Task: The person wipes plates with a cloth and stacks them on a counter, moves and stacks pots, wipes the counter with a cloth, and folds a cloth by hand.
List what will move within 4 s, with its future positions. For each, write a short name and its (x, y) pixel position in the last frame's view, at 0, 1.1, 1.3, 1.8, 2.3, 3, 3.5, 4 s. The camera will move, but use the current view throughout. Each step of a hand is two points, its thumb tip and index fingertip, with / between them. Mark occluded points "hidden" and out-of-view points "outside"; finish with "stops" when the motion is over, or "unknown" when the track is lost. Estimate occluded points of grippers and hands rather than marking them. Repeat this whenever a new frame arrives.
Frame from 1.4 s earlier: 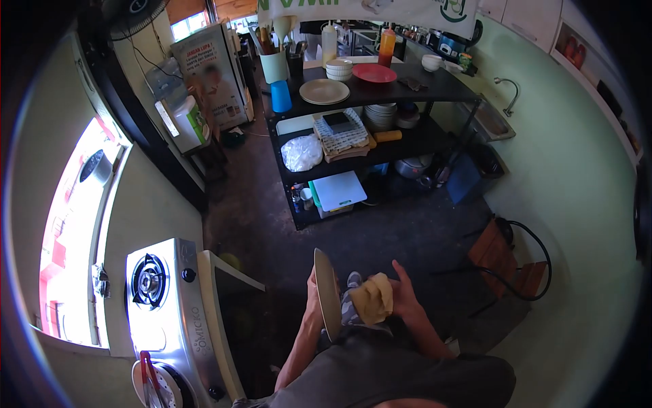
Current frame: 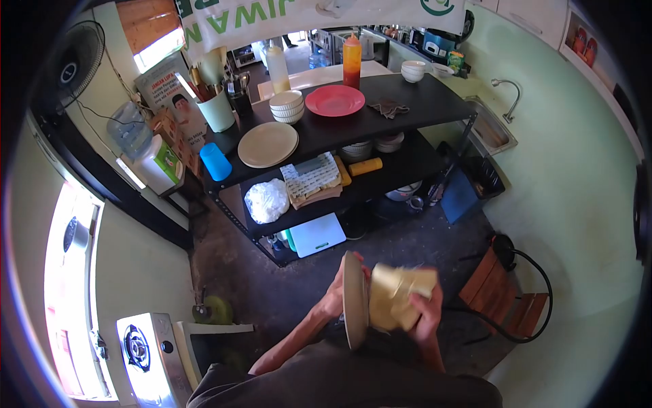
beige plate: (354, 300) (302, 396) (295, 407) outside outside (350, 359) (379, 326) (381, 324)
yellow cloth: (399, 296) (307, 397) (294, 405) outside outside (374, 337) (418, 278) (412, 276)
left hand: (351, 276)/(360, 261) (317, 396)/(320, 372) (310, 406)/(313, 382) outside/(284, 396) outside/(276, 385) (360, 353)/(368, 320) (390, 316)/(396, 292) (386, 300)/(392, 288)
right hand: (409, 296)/(415, 274) (303, 396)/(302, 393) (289, 406)/(289, 402) outside outside (377, 341)/(372, 334) (415, 287)/(417, 266) (413, 283)/(411, 269)

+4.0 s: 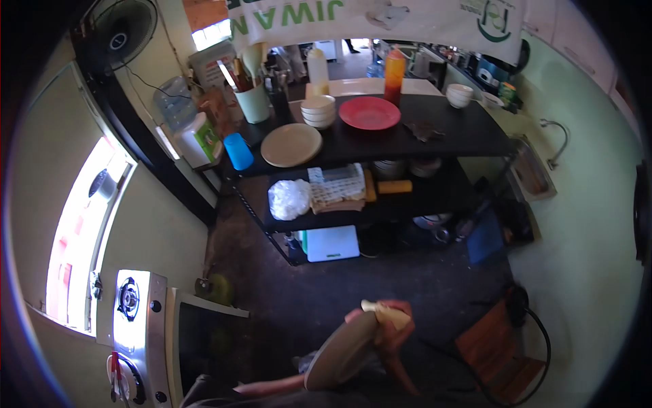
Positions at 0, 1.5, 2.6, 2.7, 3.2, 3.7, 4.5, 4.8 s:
beige plate: (342, 351) (386, 341) (291, 222) (276, 204) (280, 171) (288, 145) stops
yellow cloth: (387, 314) (420, 305) (341, 276) (350, 265) (317, 204) (323, 159) (337, 150) (331, 156)
left hand: (353, 329)/(368, 319) (363, 318)/(374, 328) (245, 221)/(265, 215) (231, 206)/(249, 198) (244, 172)/(252, 175) (263, 155)/(259, 158) (269, 149)/(260, 149) (272, 150)/(263, 149)
right hand: (385, 321)/(390, 306) (438, 285)/(426, 289) (331, 263)/(332, 262) (337, 242)/(338, 249) (312, 181)/(312, 189) (313, 142)/(319, 151) (321, 134)/(329, 135) (315, 142)/(319, 136)

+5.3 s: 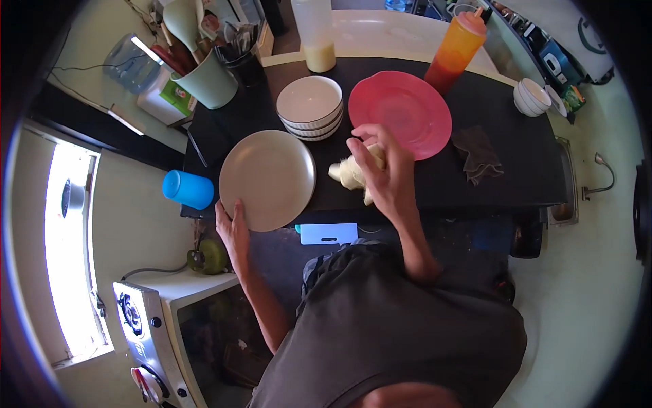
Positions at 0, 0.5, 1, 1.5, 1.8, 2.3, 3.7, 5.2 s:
yellow cloth: (356, 170) (340, 183) (418, 206) (420, 186) (457, 223) (521, 307) (571, 229) (577, 234)
pink plastic plate: (400, 114) (400, 114) (400, 114) (401, 118) (435, 140) (519, 248) (580, 202) (591, 204)
left hand: (236, 200)/(227, 192) (238, 212)/(231, 207) (251, 231)/(246, 230) (279, 277)/(278, 276) (340, 300)/(339, 296) (504, 283)/(500, 274) (570, 240)/(567, 236) (565, 243)/(563, 240)
right hand: (346, 146)/(356, 139) (339, 198)/(342, 167) (428, 154)/(411, 173) (425, 152)/(411, 158) (469, 184)/(455, 191) (531, 278)/(522, 287) (579, 218)/(577, 222) (589, 224)/(584, 223)

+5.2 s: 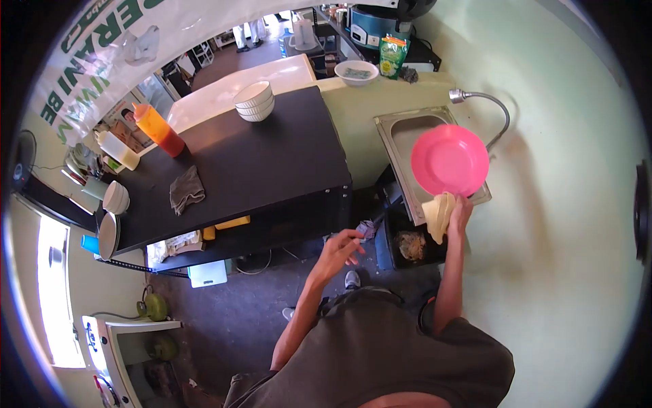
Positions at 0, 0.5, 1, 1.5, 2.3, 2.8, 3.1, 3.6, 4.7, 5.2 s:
yellow cloth: (438, 215) (307, 283) (212, 335) (132, 321) (113, 368) (123, 379) (131, 395) (134, 386) (136, 402) outside
pink plastic plate: (449, 161) (261, 205) (160, 293) (149, 341) (117, 361) (120, 359) (134, 375) (143, 391) outside outside
left hand: (356, 240)/(362, 236) (232, 247)/(233, 221) (156, 315)/(158, 304) (156, 361)/(157, 354) (116, 380)/(118, 366) (106, 365)/(113, 355) (117, 374)/(126, 369) (129, 389)/(136, 383) (140, 398)/(146, 393) (142, 405)/(146, 400)
right hand: (457, 192)/(449, 194) (307, 240)/(301, 261) (206, 299)/(194, 318) (139, 325)/(125, 313) (116, 367)/(111, 369) (124, 375)/(122, 380) (130, 391)/(131, 395) (137, 388)/(130, 382) (139, 405)/(134, 399) outside

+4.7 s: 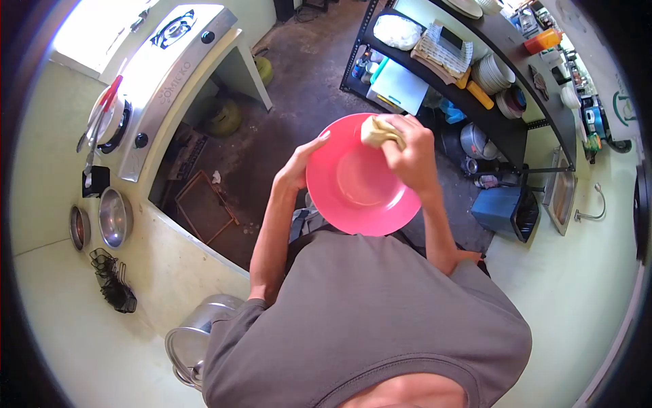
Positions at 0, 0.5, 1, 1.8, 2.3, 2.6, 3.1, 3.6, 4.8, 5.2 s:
yellow cloth: (379, 133) (356, 192) (410, 188) (365, 217) (408, 110) (347, 106) (345, 122) (355, 136) (457, 94) (335, 107)
pink plastic plate: (364, 174) (367, 176) (379, 177) (363, 178) (397, 149) (396, 136) (328, 134) (357, 170) (367, 139) (357, 149)
left hand: (322, 133)/(340, 134) (314, 147)/(335, 144) (327, 149)/(344, 146) (313, 131)/(335, 140) (346, 127)/(365, 125) (336, 115)/(354, 105) (264, 119)/(294, 117) (311, 121)/(334, 134) (317, 122)/(335, 115) (316, 132)/(328, 122)
right hand: (388, 143)/(379, 125) (364, 203)/(351, 199) (424, 187)/(410, 179) (376, 207)/(353, 197) (397, 122)/(411, 101) (340, 123)/(350, 93) (355, 112)/(344, 97) (352, 146)/(353, 107) (462, 79)/(474, 72) (336, 110)/(342, 86)

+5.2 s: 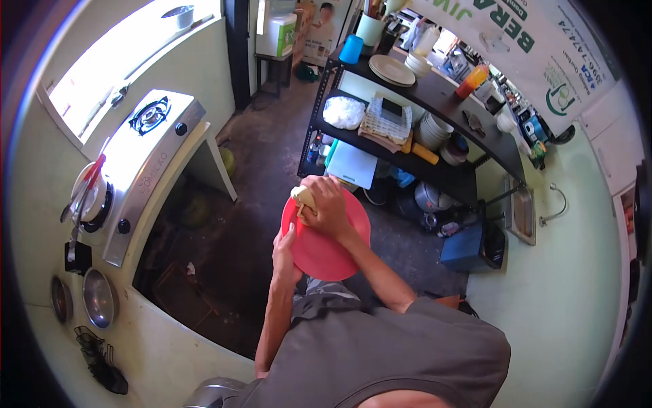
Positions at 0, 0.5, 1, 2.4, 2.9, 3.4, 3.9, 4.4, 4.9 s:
yellow cloth: (304, 200) (336, 173) (369, 165) (362, 216) (311, 168) (303, 239) (370, 212) (313, 228) (314, 190)
pink plastic plate: (326, 233) (325, 227) (313, 208) (320, 205) (319, 211) (309, 195) (311, 194) (288, 219) (311, 236)
left hand: (291, 223)/(299, 213) (292, 224)/(299, 210) (278, 212)/(282, 196) (285, 202)/(292, 194) (281, 211)/(290, 201) (263, 196)/(281, 198) (254, 200)/(264, 188) (284, 203)/(272, 195) (308, 207)/(297, 193)
right hand: (304, 203)/(307, 181) (339, 175)/(345, 158) (373, 167)/(384, 145) (364, 223)/(367, 208) (309, 176)/(318, 153) (305, 249)/(298, 232) (365, 180)/(352, 180) (300, 230)/(301, 204) (308, 190)/(306, 193)

